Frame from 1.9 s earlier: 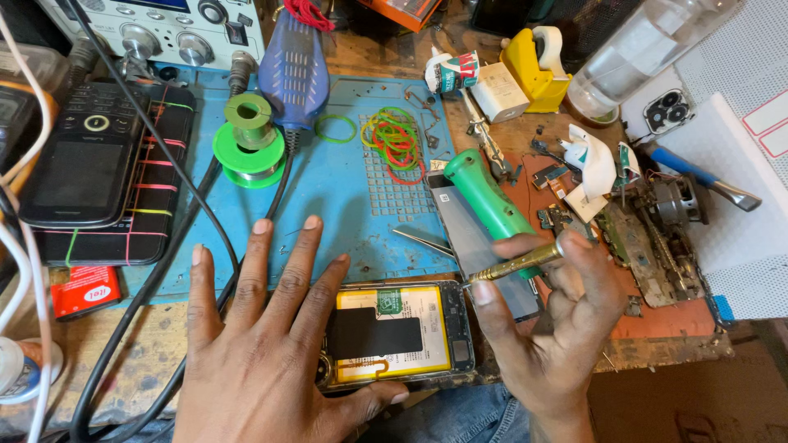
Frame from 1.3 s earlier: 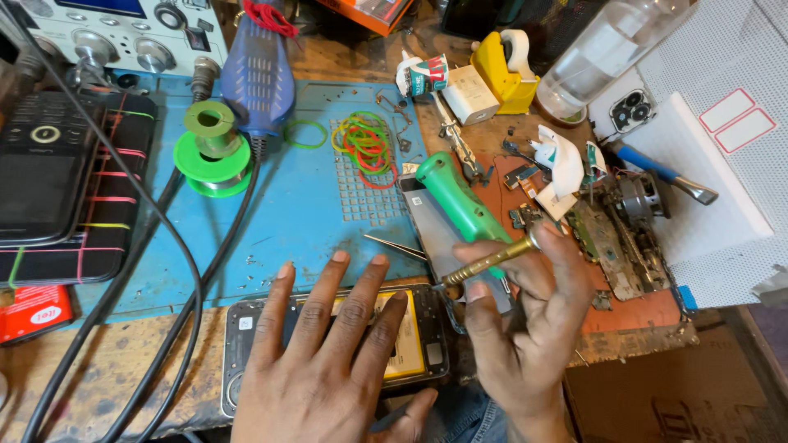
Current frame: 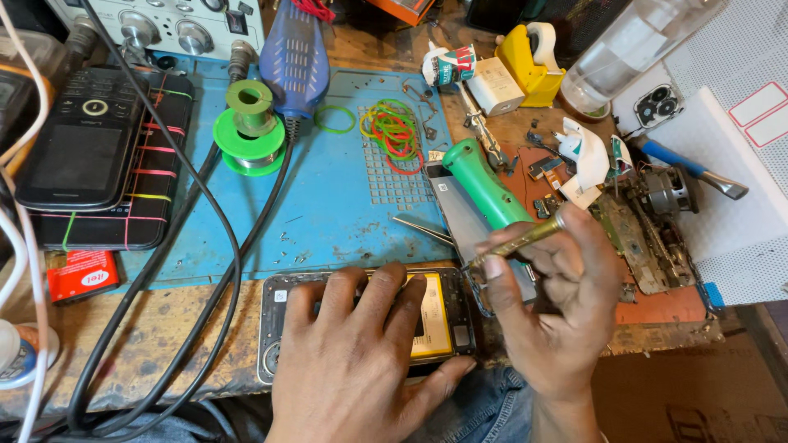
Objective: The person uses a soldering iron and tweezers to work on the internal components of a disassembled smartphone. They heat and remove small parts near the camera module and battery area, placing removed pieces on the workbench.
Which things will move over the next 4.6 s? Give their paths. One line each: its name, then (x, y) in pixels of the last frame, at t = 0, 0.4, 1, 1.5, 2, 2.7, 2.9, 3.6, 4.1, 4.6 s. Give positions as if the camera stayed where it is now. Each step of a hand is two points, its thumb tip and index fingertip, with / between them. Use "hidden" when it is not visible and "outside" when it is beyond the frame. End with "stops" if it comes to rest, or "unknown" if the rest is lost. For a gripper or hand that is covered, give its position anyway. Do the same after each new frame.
gold precision screwdriver: (517, 242) (513, 241) (528, 239) (527, 252) (543, 258) (535, 240) (526, 235) (521, 239) (529, 240) (674, 289)
opened smartphone with yellow-edged battery: (367, 325) (363, 324) (365, 324) (360, 331) (373, 321) (362, 317) (361, 315) (364, 326) (365, 328) (382, 340)
green cordless soldering iron: (486, 188) (486, 188) (486, 188) (486, 188) (486, 188) (486, 188) (486, 188) (486, 188) (486, 188) (499, 210)
metal tweezers: (426, 229) (426, 229) (426, 229) (426, 229) (426, 229) (426, 229) (426, 229) (426, 229) (426, 229) (405, 224)
left hand: (464, 370)/(409, 283) (462, 371)/(407, 281) (463, 368)/(405, 289) (449, 311)/(433, 265) (456, 316)/(447, 287) (457, 330)/(415, 283) (454, 329)/(412, 286) (444, 316)/(415, 283) (447, 321)/(417, 286) (460, 285)/(452, 296)
right hand: (491, 270)/(571, 215) (487, 266)/(568, 214) (500, 261)/(591, 215) (500, 272)/(604, 211) (511, 276)/(610, 216) (503, 253)/(606, 235) (493, 251)/(593, 226) (491, 252)/(584, 225) (492, 256)/(587, 228) (626, 284)/(778, 319)

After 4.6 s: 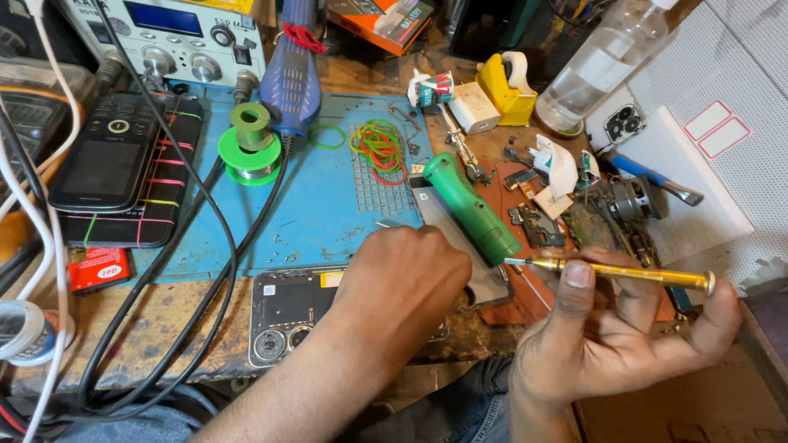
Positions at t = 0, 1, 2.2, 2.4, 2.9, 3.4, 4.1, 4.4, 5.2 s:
gold precision screwdriver: (616, 271) (526, 275) (578, 275) (579, 297) (472, 233) (451, 232) (448, 222) (452, 222) (457, 219)
green cordless soldering iron: (470, 209) (476, 180) stops
gray phone back cover: (456, 236) (466, 221) (461, 209) stops
metal tweezers: (389, 224) (465, 263) (415, 252) stops
left hand: (436, 277)/(430, 287) (445, 267)/(440, 249) (331, 221)/(351, 202) (337, 236)/(350, 211) (370, 293)/(372, 243) (424, 310)/(403, 292) (428, 320)/(399, 288) stops
right hand: (576, 269)/(700, 291) (493, 285)/(556, 232) (561, 296)/(575, 275) (549, 286)/(595, 276) (454, 252)/(514, 205) (434, 258)/(483, 198) (437, 237)/(485, 182) (441, 237)/(488, 182) (440, 240)/(498, 181)

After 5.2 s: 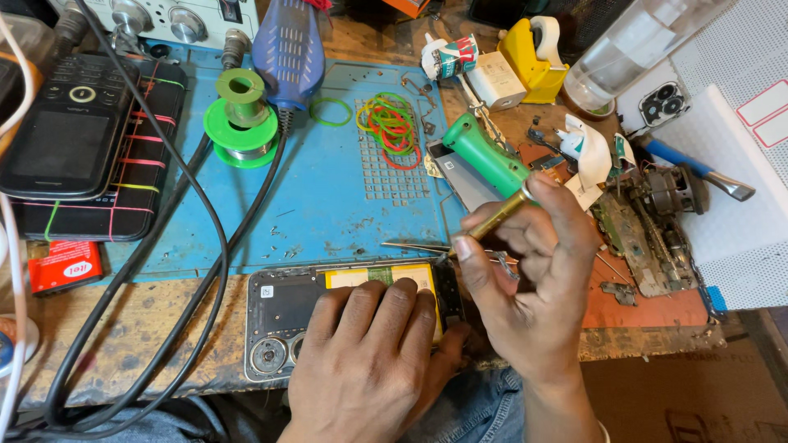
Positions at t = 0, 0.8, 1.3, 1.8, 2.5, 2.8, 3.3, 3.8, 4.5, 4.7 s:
gold precision screwdriver: (491, 220) (574, 229) (626, 251) (635, 261) (640, 263) (638, 258) (557, 255) (514, 253) (510, 241) (506, 244)
left hand: (450, 337)/(421, 296) (436, 313)/(426, 315) (462, 278)/(467, 269) (454, 274)/(461, 256) (420, 188)/(392, 168) (382, 194)/(377, 178) (416, 301)/(401, 282) (463, 373)/(440, 346) (460, 365)/(438, 339) (455, 363)/(438, 341)
right hand: (467, 243)/(548, 178) (540, 241)/(660, 210) (582, 260)/(719, 249) (593, 265)/(730, 253) (599, 271)/(729, 255) (597, 268)/(725, 252) (522, 275)/(630, 216) (488, 275)/(566, 223) (484, 265)/(563, 204) (488, 262)/(562, 210)

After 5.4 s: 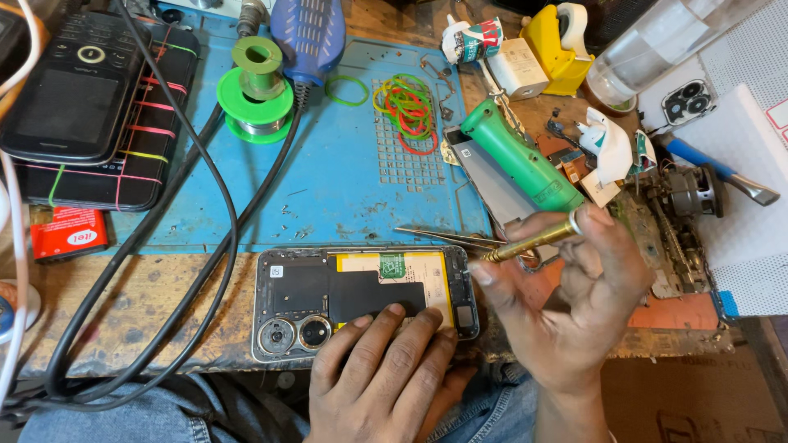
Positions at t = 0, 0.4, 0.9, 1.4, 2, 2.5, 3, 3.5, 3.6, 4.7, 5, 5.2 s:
gold precision screwdriver: (529, 242) (531, 236) (530, 233) (535, 230) (531, 233) (537, 242) (541, 241) (546, 241) (546, 241) (525, 252) (526, 265) (528, 268)
right hand: (502, 262)/(593, 207) (500, 258)/(602, 205) (479, 269)/(602, 200) (499, 258)/(613, 198) (494, 265)/(603, 201) (513, 261)/(606, 214) (517, 262)/(620, 217) (521, 262)/(625, 217) (521, 262)/(628, 217) (506, 264)/(578, 209) (541, 247)/(565, 245) (519, 285)/(539, 246)

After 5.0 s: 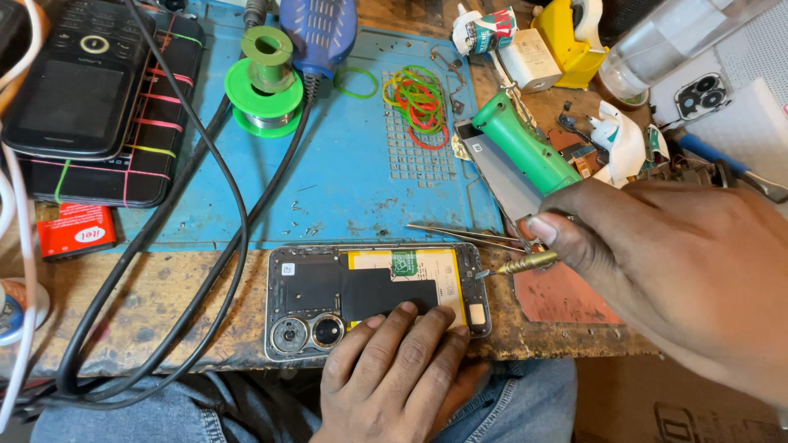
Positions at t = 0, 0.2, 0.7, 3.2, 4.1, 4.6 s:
gold precision screwdriver: (539, 258) (543, 262) (514, 265) hidden (560, 266) (566, 272)
opened smartphone with yellow-edged battery: (377, 300) (377, 302) (377, 305) (382, 346) (395, 312) (388, 310)
left hand: (478, 357)/(456, 330) (475, 355)/(454, 333) (474, 357)/(455, 335) (535, 386)/(501, 336) (459, 336)/(453, 332) (460, 342)/(450, 331)
right hand: (557, 240)/(580, 237) (534, 279)/(555, 239) (544, 272)/(564, 243) unknown

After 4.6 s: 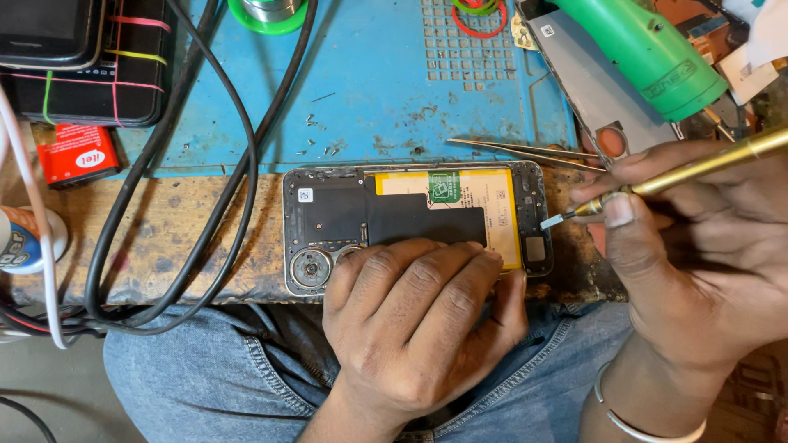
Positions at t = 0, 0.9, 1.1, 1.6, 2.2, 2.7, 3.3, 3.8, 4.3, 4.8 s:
gold precision screwdriver: (677, 175) (689, 180) (672, 194) (675, 174) (613, 207) (635, 206) (613, 254) (563, 259) (606, 259) (625, 255)
right hand: (622, 179)/(636, 176) (646, 199)/(661, 170) (642, 153)/(622, 114) (639, 209)/(653, 160) (646, 242)/(636, 171) (674, 261)/(636, 198) (679, 296)/(642, 272) (619, 316)/(638, 265) (623, 313)/(636, 221) (632, 311)/(649, 229)

